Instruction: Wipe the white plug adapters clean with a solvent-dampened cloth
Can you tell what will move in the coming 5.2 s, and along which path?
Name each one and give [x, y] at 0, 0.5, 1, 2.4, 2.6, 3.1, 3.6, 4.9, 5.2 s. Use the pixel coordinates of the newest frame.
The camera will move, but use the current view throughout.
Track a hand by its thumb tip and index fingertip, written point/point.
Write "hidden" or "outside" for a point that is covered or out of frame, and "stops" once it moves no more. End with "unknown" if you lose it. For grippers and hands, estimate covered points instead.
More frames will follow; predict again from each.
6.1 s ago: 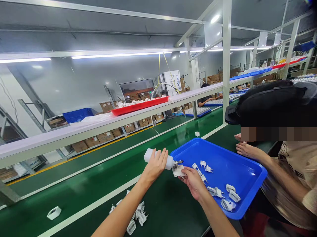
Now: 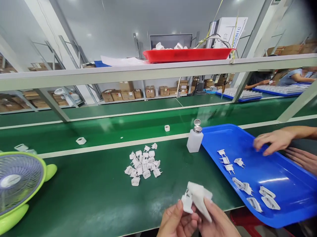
white cleaning cloth: [200, 197] [196, 200] [206, 200] [221, 194] [202, 189] [190, 191] [187, 192] [189, 200] [213, 185]
white plug adapter: [187, 203] [189, 207] [191, 209] hidden hidden hidden hidden hidden hidden
white plug adapter: [157, 172] [157, 172] [157, 172] [156, 174] [177, 190] [187, 193] [184, 192] hidden [195, 195]
left hand: [183, 199]/[190, 208] [200, 215]/[191, 202] [191, 216]/[187, 201] [157, 177]/[164, 171] [173, 197]/[181, 182] [180, 201]/[186, 194] [181, 202]/[187, 198] [190, 195]/[186, 200] [187, 194]/[188, 203]
right hand: [205, 199]/[194, 198] [208, 211]/[198, 197] [212, 203]/[206, 200] [220, 191]/[216, 185] [204, 186]/[200, 184] [195, 202]/[187, 188] [191, 204]/[182, 185] [194, 216]/[191, 199] [218, 199]/[215, 185]

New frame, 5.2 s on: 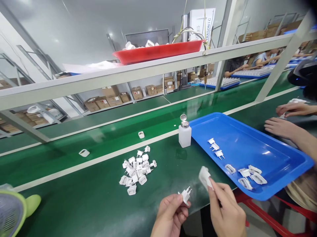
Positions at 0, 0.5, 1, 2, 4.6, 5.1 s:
white cleaning cloth: [206, 178] [193, 192] [191, 186] [194, 197] [223, 191] [211, 185]
white plug adapter: [185, 196] [188, 199] [181, 196] [190, 208] [228, 143] [228, 143]
left hand: [181, 193]/[184, 202] [186, 199]/[187, 204] [182, 193]/[184, 197] [189, 207]/[194, 202] [189, 180]/[182, 163] [185, 189]/[181, 172]
right hand: [211, 190]/[206, 178] [195, 200]/[191, 207] [198, 207]/[187, 192] [206, 209]/[193, 196] [225, 192]/[222, 190] [212, 188]/[208, 189]

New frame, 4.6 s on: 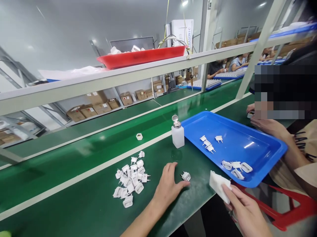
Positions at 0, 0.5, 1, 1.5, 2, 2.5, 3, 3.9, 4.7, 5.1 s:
white cleaning cloth: [220, 186] [209, 182] [184, 180] [188, 191] [204, 183] [186, 180] [177, 182] [205, 179] [190, 178] [184, 176]
white plug adapter: [186, 176] [186, 176] [177, 179] [181, 186] [185, 192] [179, 180] [176, 176] [180, 181] [178, 179] [181, 180]
left hand: [187, 181]/[179, 164] [184, 190]/[179, 173] [179, 186]/[185, 185] [177, 188]/[184, 188] [190, 202]/[183, 182] [181, 187]/[180, 175] [176, 177]/[178, 177] [178, 180]/[181, 185] [176, 177]/[178, 181] [181, 181]/[184, 183]
right hand: [222, 186]/[219, 185] [210, 184]/[207, 187] [188, 189]/[177, 178] [193, 207]/[181, 189] [210, 188]/[202, 183] [189, 179]/[185, 190] [180, 196]/[173, 184] [210, 182]/[206, 178] [193, 180]/[191, 191] [187, 179]/[186, 192]

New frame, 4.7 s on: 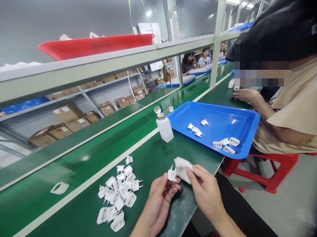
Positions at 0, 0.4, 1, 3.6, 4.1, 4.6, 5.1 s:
white cleaning cloth: [184, 169] [177, 168] [180, 178] [190, 165] [189, 171] [190, 172] [172, 185]
white plug adapter: [172, 175] [176, 175] [172, 174] [207, 126] stops
white plug adapter: hidden hidden hidden hidden [130, 197] [164, 199] [169, 203]
left hand: [168, 172]/[172, 177] [175, 175]/[179, 176] [170, 175]/[173, 177] [120, 187]/[129, 186] [126, 188]/[135, 186] [168, 218]/[170, 201] [163, 208]/[170, 193]
right hand: [188, 169]/[188, 183] [180, 171]/[182, 186] [183, 178]/[174, 181] [193, 166]/[190, 163] [190, 168]/[190, 167] [191, 169]/[189, 167] [183, 196]/[170, 188]

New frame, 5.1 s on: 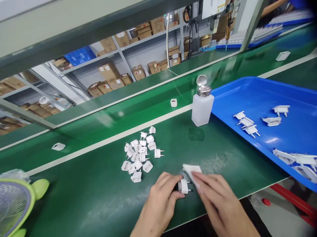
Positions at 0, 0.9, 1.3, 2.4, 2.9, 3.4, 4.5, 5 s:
white cleaning cloth: [193, 173] [191, 186] [217, 177] hidden [223, 181] [196, 194] [236, 186] hidden
white plug adapter: [184, 186] [183, 186] [185, 186] [179, 196] [177, 201] [193, 210] [234, 199] [292, 140]
left hand: [176, 187]/[187, 179] [173, 186]/[188, 181] [180, 193]/[184, 175] [188, 202]/[178, 187] [175, 201]/[186, 198] [185, 211]/[196, 218] [228, 203]/[237, 193] [257, 158]/[261, 134]
right hand: [203, 190]/[190, 176] [198, 201]/[182, 187] [222, 191]/[209, 174] unknown

